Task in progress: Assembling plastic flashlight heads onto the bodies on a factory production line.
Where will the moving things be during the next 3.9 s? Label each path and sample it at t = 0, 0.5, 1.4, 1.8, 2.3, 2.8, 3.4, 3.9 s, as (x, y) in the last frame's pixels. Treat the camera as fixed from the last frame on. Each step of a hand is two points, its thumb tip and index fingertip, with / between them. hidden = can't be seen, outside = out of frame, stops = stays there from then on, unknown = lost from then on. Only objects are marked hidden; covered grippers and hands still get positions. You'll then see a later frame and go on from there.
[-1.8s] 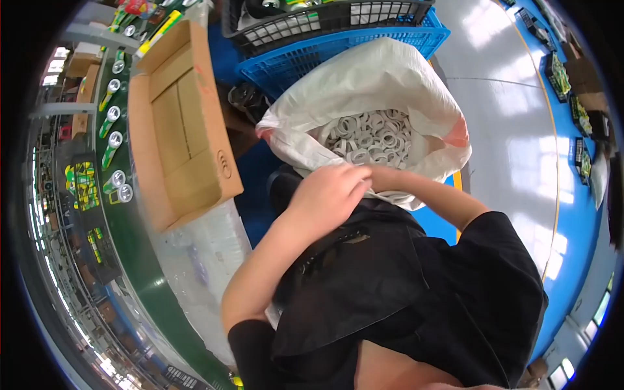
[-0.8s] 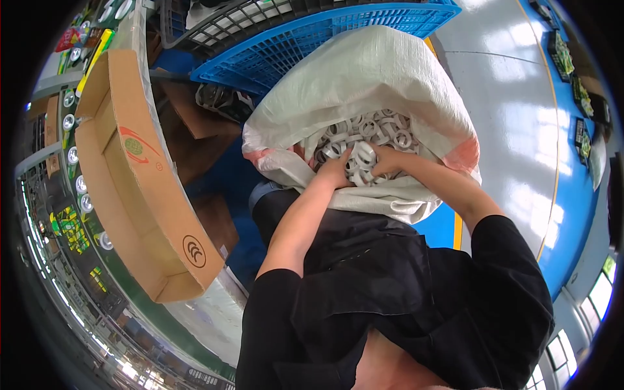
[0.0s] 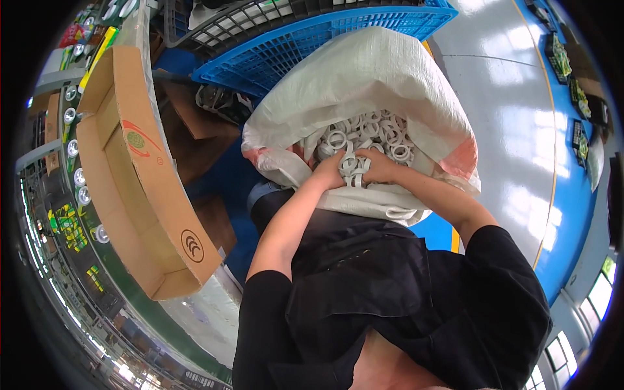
bunch of white plastic rings: (353, 166) (359, 137) (281, 65) (149, 342) (233, 370) (242, 371) (246, 367) (248, 371)
left hand: (348, 183)/(345, 151) (358, 153)/(346, 118) (286, 118)/(226, 37) (173, 344)/(133, 327) (246, 358)/(225, 362) (265, 367)/(239, 372) (263, 373)/(253, 376) (273, 382)/(269, 388)
right hand: (362, 180)/(356, 153) (370, 145)/(361, 111) (304, 74)/(251, 20) (153, 351)/(130, 330) (237, 364)/(220, 364) (230, 358)/(236, 366) (230, 357)/(225, 354) (207, 337)/(194, 339)

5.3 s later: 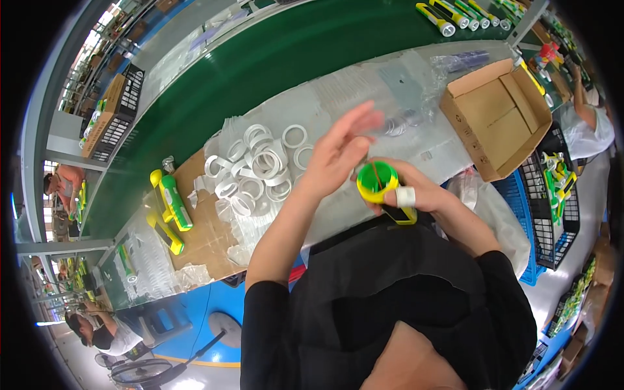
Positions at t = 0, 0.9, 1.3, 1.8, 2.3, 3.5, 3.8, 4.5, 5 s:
yellow and green flashlight: (388, 193) (397, 182) (386, 183) (371, 179) (351, 136) (372, 137) (372, 136) (386, 130) (337, 82)
white plastic ring: hidden hidden hidden hidden hidden (379, 114) (377, 109) (402, 109) (355, 63)
left hand: (366, 137)/(372, 113) (341, 150)/(337, 126) (369, 173)/(379, 141) (347, 152)/(358, 130) (295, 137)/(288, 127) (383, 136)/(374, 111) (385, 131)/(375, 106) (392, 139)/(368, 83) (317, 115)/(290, 77)
right hand: (386, 192)/(360, 170) (400, 153)/(377, 144) (381, 162)/(359, 151) (367, 153)/(345, 138) (338, 126)/(330, 107) (399, 122)/(383, 101) (375, 111)/(392, 80) (398, 126)/(386, 92) (324, 55)/(318, 52)

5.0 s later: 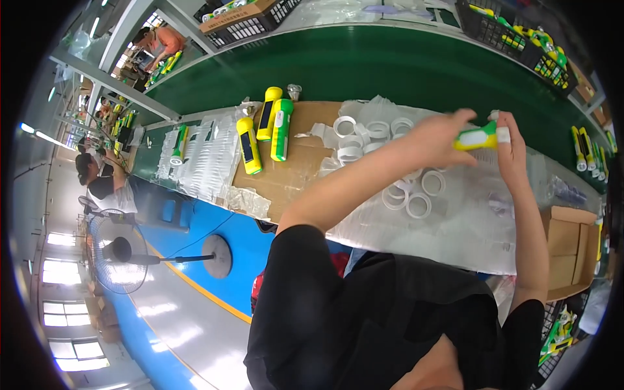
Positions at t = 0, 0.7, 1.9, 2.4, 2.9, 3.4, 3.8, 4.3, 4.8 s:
yellow and green flashlight: (480, 137) (554, 128) stops
green and yellow flashlight: (281, 129) (387, 108) (501, 260) (501, 257) (485, 241) (496, 201) (495, 203) (504, 217) (504, 218)
white plastic ring: (501, 135) (559, 144) stops
white plastic ring: hidden hidden (447, 161) (447, 161) (447, 161) (491, 147) (497, 174) (517, 199) (520, 202)
left hand: (469, 161)/(469, 114) (382, 124)/(372, 93) (497, 202)/(502, 180) (492, 233)/(511, 221) (484, 214)/(496, 203) (487, 158)/(483, 136) (486, 196)/(495, 176) (500, 219)/(517, 198) (508, 222)/(518, 202)
right hand: (500, 119)/(495, 111) (478, 129)/(470, 124) (518, 237)/(508, 220) (509, 238)/(494, 217) (492, 217)/(479, 196) (490, 187)/(490, 168) (497, 186)/(495, 155) (516, 216)/(523, 185) (518, 216)/(529, 196)

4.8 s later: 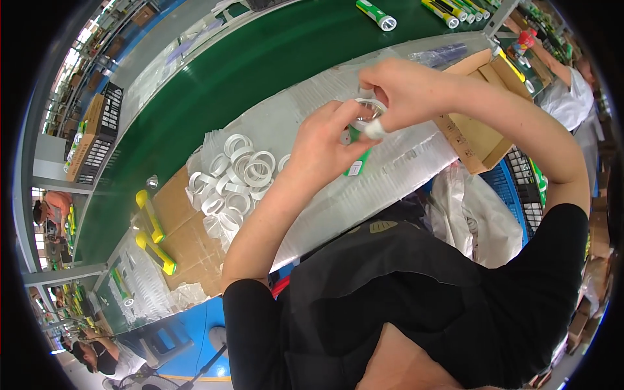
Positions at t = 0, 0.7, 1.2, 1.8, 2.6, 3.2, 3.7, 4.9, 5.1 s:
green and yellow flashlight: (360, 144) (357, 146) (357, 146) (358, 145) (285, 86) (347, 16) stops
yellow and green flashlight: (149, 215) (149, 215) (149, 215) (149, 215) (149, 215) (161, 156) (374, 155) (395, 188) (403, 178)
white plastic ring: (369, 114) (363, 110) (363, 111) (368, 113) (314, 54) (362, 24) stops
left hand: (376, 140)/(367, 115) (372, 138)/(359, 115) (374, 138)/(362, 115) (371, 135)/(365, 102) (237, 133)/(208, 107) (168, 157)/(147, 147) (334, 111)/(322, 89) (397, 166)/(404, 142) (371, 125)/(360, 103)
right hand: (381, 126)/(376, 98) (360, 131)/(378, 98) (370, 127)/(381, 92) (373, 127)/(362, 98) (306, 48)/(298, 49) (288, 67)/(283, 64) (370, 138)/(350, 119) (374, 162)/(363, 146) (402, 146)/(381, 139)

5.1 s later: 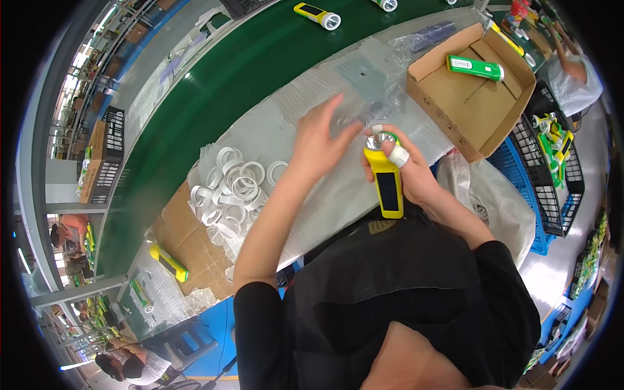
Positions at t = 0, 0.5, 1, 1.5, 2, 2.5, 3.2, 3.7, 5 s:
yellow and green flashlight: (385, 177) (393, 177) (370, 188) (342, 144) (323, 147) (328, 146) (353, 144) stops
white plastic ring: hidden hidden hidden hidden (311, 122) (320, 122) (361, 110) (361, 107) (353, 102)
left hand: (352, 122)/(341, 101) (351, 132)/(344, 106) (350, 171)/(359, 146) (297, 157)/(282, 129) (306, 153)/(291, 134) (318, 162)/(310, 130) (361, 145)/(348, 122) (359, 140)/(345, 119) (354, 138)/(338, 116)
right hand: (383, 142)/(364, 136) (394, 144)/(373, 137) (352, 167)/(339, 161) (325, 134)/(310, 116) (301, 144)/(292, 117) (318, 144)/(301, 100) (377, 120)/(353, 108) (341, 135)/(355, 102) (322, 137)/(344, 97)

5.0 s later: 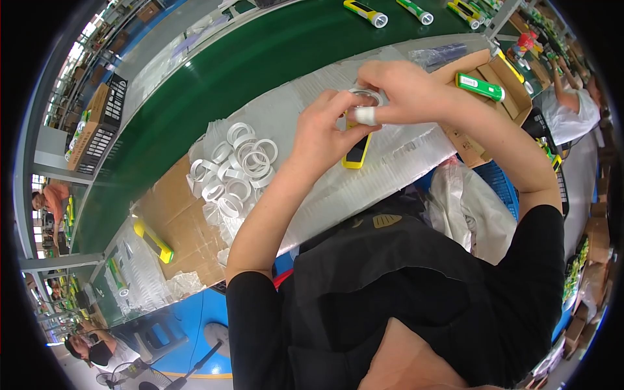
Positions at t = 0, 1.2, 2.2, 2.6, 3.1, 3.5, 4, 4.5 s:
yellow and green flashlight: (359, 138) (361, 109) (350, 22) stops
yellow and green flashlight: (153, 241) (153, 241) (234, 136) (379, 162) (389, 178) (406, 164) (388, 171) (362, 177)
white plastic ring: (364, 103) (380, 96) (356, 31) stops
left hand: (376, 127)/(366, 104) (364, 134)/(344, 100) (247, 147)/(214, 124) (354, 111)/(347, 85) (389, 161)/(392, 138) (365, 129)/(358, 103) (369, 159)/(377, 134) (350, 161)/(351, 132)
right hand: (354, 117)/(373, 89) (363, 94)/(346, 83) (277, 113)/(275, 108) (377, 167)/(352, 140) (366, 158)/(352, 143) (408, 131)/(388, 125) (385, 151)/(359, 142) (353, 153)/(336, 141)

